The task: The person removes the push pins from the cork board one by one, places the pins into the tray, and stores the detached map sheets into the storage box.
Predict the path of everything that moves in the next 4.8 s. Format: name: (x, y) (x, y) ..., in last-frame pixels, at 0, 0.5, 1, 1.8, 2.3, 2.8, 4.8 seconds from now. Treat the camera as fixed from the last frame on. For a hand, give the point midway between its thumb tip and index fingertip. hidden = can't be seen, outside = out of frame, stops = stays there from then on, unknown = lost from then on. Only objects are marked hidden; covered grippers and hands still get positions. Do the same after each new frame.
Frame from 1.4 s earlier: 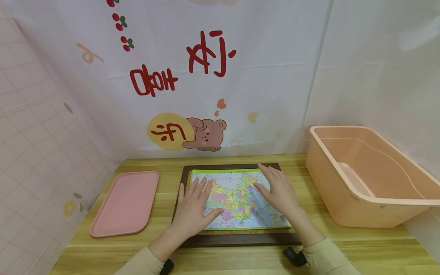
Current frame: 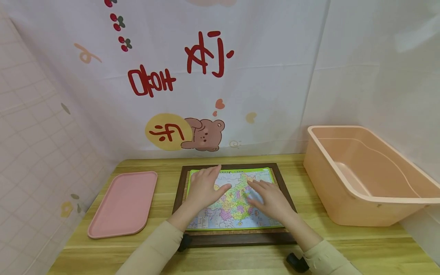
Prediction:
right hand: (249, 193) (252, 198) (254, 205) (253, 208) stops

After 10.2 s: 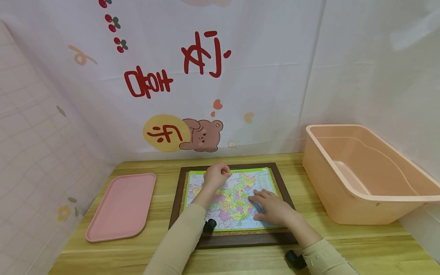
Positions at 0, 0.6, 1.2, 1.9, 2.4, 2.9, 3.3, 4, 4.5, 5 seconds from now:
small metal push pin: (229, 173) (228, 174) (224, 176) (211, 178) (199, 178) (183, 179) (170, 182) (153, 186) (143, 190) (137, 192)
left hand: (230, 175) (229, 175) (224, 178) (211, 182) (198, 182) (182, 181) (169, 184) (150, 188) (139, 192) (133, 194)

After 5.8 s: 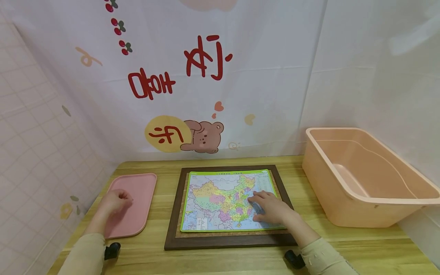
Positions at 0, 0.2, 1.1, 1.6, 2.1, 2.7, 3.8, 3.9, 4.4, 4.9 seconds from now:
left hand: (128, 203) (129, 203) (129, 204) (129, 204) (131, 201) (141, 198) (159, 196) (161, 197) (165, 198) (170, 201)

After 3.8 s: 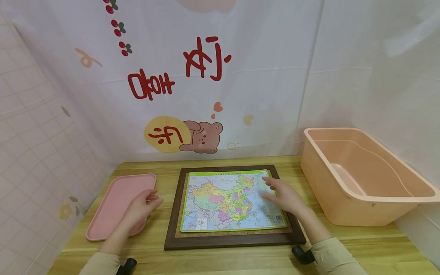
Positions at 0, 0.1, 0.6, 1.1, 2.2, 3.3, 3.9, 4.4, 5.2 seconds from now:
left hand: (159, 197) (160, 197) (165, 199) (170, 201) (174, 207) stops
right hand: (264, 188) (265, 187) (269, 185) (271, 184) stops

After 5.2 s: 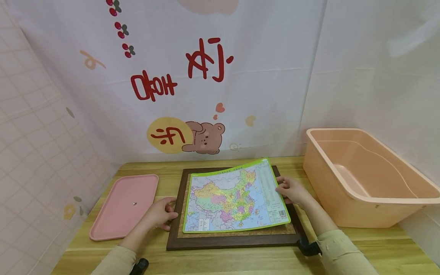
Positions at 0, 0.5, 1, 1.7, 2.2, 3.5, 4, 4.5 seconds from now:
green-bordered China map sheet: (234, 197) (236, 194) (240, 189) (246, 178) (249, 170) (282, 145) (311, 143) (342, 135)
right hand: (276, 186) (278, 183) (283, 176) (294, 167) (300, 161) (346, 149) (380, 151) (415, 153)

